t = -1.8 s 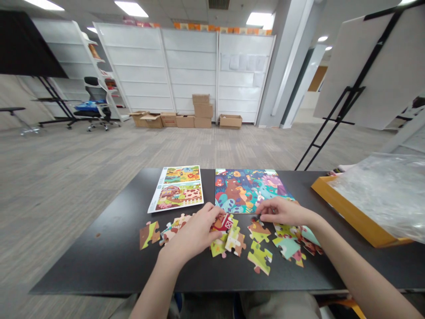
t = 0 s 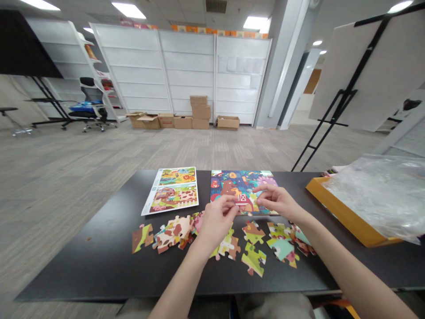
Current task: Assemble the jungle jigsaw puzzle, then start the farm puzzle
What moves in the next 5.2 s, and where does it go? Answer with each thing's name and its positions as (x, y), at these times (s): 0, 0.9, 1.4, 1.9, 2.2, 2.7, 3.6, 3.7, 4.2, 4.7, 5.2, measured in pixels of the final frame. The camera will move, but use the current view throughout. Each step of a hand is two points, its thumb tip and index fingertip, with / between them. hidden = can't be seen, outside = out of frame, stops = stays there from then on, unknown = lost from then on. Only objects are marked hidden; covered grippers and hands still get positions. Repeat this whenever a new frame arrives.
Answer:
red barn door puzzle piece: (242, 201) (206, 196) (175, 199) (157, 200) (181, 211) (222, 219) (228, 231) (228, 231) (228, 231) (228, 231) hidden
cow-spotted puzzle piece: (170, 234) (170, 234) (170, 234) (170, 234) (170, 234) hidden hidden hidden (181, 229) (178, 227) (143, 232)
left hand: (238, 207)/(238, 202) (205, 199)/(202, 196) (174, 201)/(172, 198) (154, 202)/(151, 200) (180, 210)/(177, 207) (220, 224)/(218, 221) (203, 236)/(200, 226) (197, 235)/(195, 222) (192, 239)/(190, 224) (188, 233)/(189, 223) (152, 236)/(153, 222)
right hand: (255, 202)/(252, 194) (256, 201)/(252, 198) (257, 198)/(255, 195) (256, 198)/(255, 196) (256, 199)/(254, 196) (255, 200)/(253, 197) (277, 187)/(272, 184) (287, 187)/(283, 184) (320, 233)/(315, 231) (285, 242)/(278, 238) (237, 227)/(232, 226)

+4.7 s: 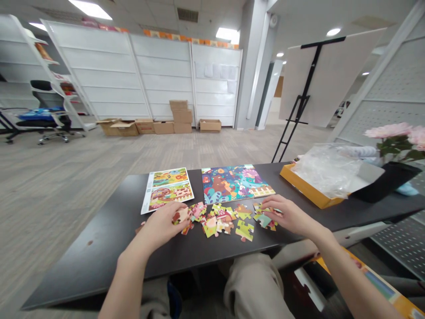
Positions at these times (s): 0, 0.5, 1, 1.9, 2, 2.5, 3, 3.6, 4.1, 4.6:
cow-spotted puzzle piece: (179, 216) (148, 225) (132, 234) (149, 223) (149, 223) (147, 229) (130, 234) stops
pink patterned puzzle piece: (197, 210) (197, 210) (197, 210) (197, 212) (197, 212) (197, 213) (204, 212) (218, 208) (216, 210) (216, 215)
left hand: (189, 219)/(189, 212) (158, 226)/(155, 217) (140, 236)/(142, 227) (157, 228)/(157, 212) (157, 228)/(156, 214) (160, 229)/(156, 218) (182, 225)/(184, 213) (170, 230)/(169, 215) (173, 228)/(172, 212) (159, 231)/(164, 215)
right hand: (266, 212)/(261, 211) (230, 205)/(226, 205) (196, 227)/(192, 214) (187, 225)/(181, 215) (186, 226)/(181, 214) (194, 227)/(187, 214) (201, 224)/(193, 212) (217, 219)/(211, 208) (218, 217)/(210, 208) (208, 210)/(206, 206)

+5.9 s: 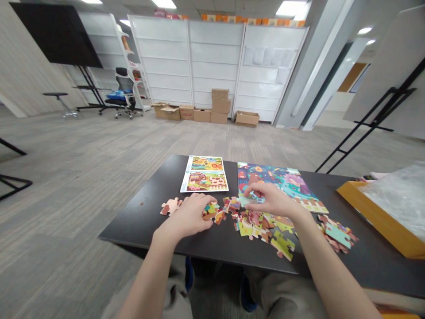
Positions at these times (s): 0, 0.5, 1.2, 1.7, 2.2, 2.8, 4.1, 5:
mint green puzzle piece: (250, 200) (253, 212) hidden hidden hidden hidden (251, 218) (251, 218)
dark red puzzle piece: (234, 206) (234, 206) (236, 206) (256, 211) hidden hidden (259, 217) (259, 217)
pink and brown puzzle piece: (227, 203) (227, 203) (227, 203) (227, 203) (233, 202) (232, 203) (247, 195) (248, 195)
left hand: (208, 220)/(215, 204) (208, 220)/(216, 204) (216, 215)/(216, 203) (211, 213)/(216, 202) (214, 213)/(218, 203) (215, 212)/(218, 205) (219, 210)/(220, 205) (220, 210)/(222, 205)
right hand: (248, 205)/(246, 199) (251, 219)/(249, 210) (237, 215)/(235, 205) (264, 221)/(258, 210) (232, 207)/(233, 202) (233, 210)/(231, 198) (249, 200)/(246, 197) (249, 201)/(247, 198)

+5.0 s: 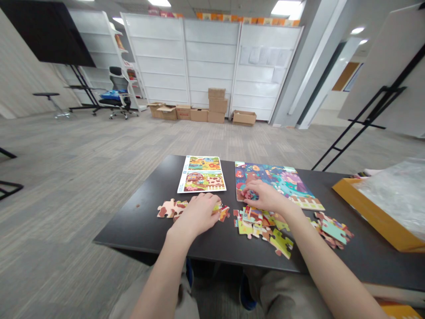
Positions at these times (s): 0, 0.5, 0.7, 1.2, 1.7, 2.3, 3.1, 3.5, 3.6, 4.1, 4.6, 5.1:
blue and green puzzle piece: hidden hidden hidden (217, 204) (199, 192) (193, 206) stops
red and orange puzzle piece: (224, 214) (224, 214) (224, 214) (224, 214) (224, 214) (232, 209) (261, 198) (255, 197) (253, 196) (248, 197) (252, 191) (263, 184)
left hand: (218, 210)/(220, 205) (222, 209)/(223, 205) (221, 209)/(223, 204) (222, 207)/(225, 198) (204, 196)/(206, 184) (232, 212)/(234, 202) (248, 207)/(250, 199) (244, 202)/(242, 195) (248, 207)/(245, 195) (244, 210)/(244, 194) (242, 204)/(245, 190) (253, 199)/(255, 185)
right hand: (247, 200)/(245, 198) (246, 201)/(244, 197) (247, 195)/(246, 196) (256, 218)/(255, 206) (249, 206)/(250, 202) (258, 221)/(254, 206) (252, 197)/(253, 201) (251, 191)/(251, 195) (251, 191)/(252, 194) (250, 190)/(253, 193) (255, 194)/(255, 191) (263, 189)/(261, 189)

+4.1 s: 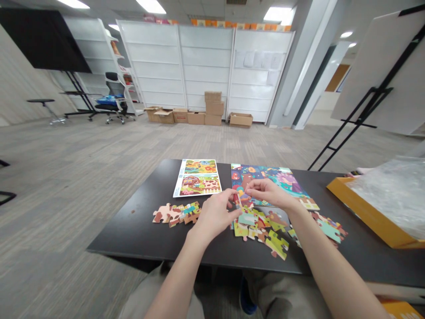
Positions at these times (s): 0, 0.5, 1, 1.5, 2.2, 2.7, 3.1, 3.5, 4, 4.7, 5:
red and orange puzzle piece: (238, 200) (240, 195) (247, 191) (245, 193) (245, 194) (242, 195) (244, 193) (257, 179) (251, 183) (243, 195) (241, 195)
left hand: (239, 212)/(240, 197) (238, 206)/(241, 192) (248, 201)/(250, 187) (245, 203)/(248, 187) (244, 204)/(246, 189) (240, 203)/(244, 189) (240, 201)/(244, 188) (229, 200)/(232, 197) (235, 205)/(237, 200) (241, 206)/(244, 190) (239, 205)/(241, 190)
right hand: (245, 192)/(248, 195) (250, 196)/(250, 193) (257, 191)/(256, 190) (257, 190)/(255, 190) (257, 191)/(256, 191) (255, 191)/(254, 192) (253, 191)/(252, 192) (263, 177)/(264, 178) (259, 181)/(260, 182) (251, 192)/(249, 193) (250, 194)/(248, 192)

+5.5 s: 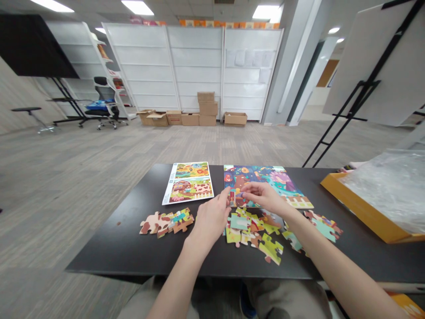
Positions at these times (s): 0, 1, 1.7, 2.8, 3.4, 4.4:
red barn door puzzle piece: hidden hidden hidden (254, 223) (251, 223) (240, 210)
mint green puzzle piece: (239, 223) (239, 223) (239, 223) (216, 221) hidden hidden
red and orange puzzle piece: (234, 198) (231, 178) stops
left hand: (228, 208)/(231, 189) (223, 215)/(225, 212) (223, 211)/(225, 210) (217, 227)/(216, 214) (247, 231)/(244, 222) (238, 226)/(239, 199)
right hand: (242, 195)/(242, 195) (231, 177)/(233, 177) (239, 175)/(237, 175) (261, 234)/(258, 218) (260, 232)/(258, 218) (251, 210)/(255, 206)

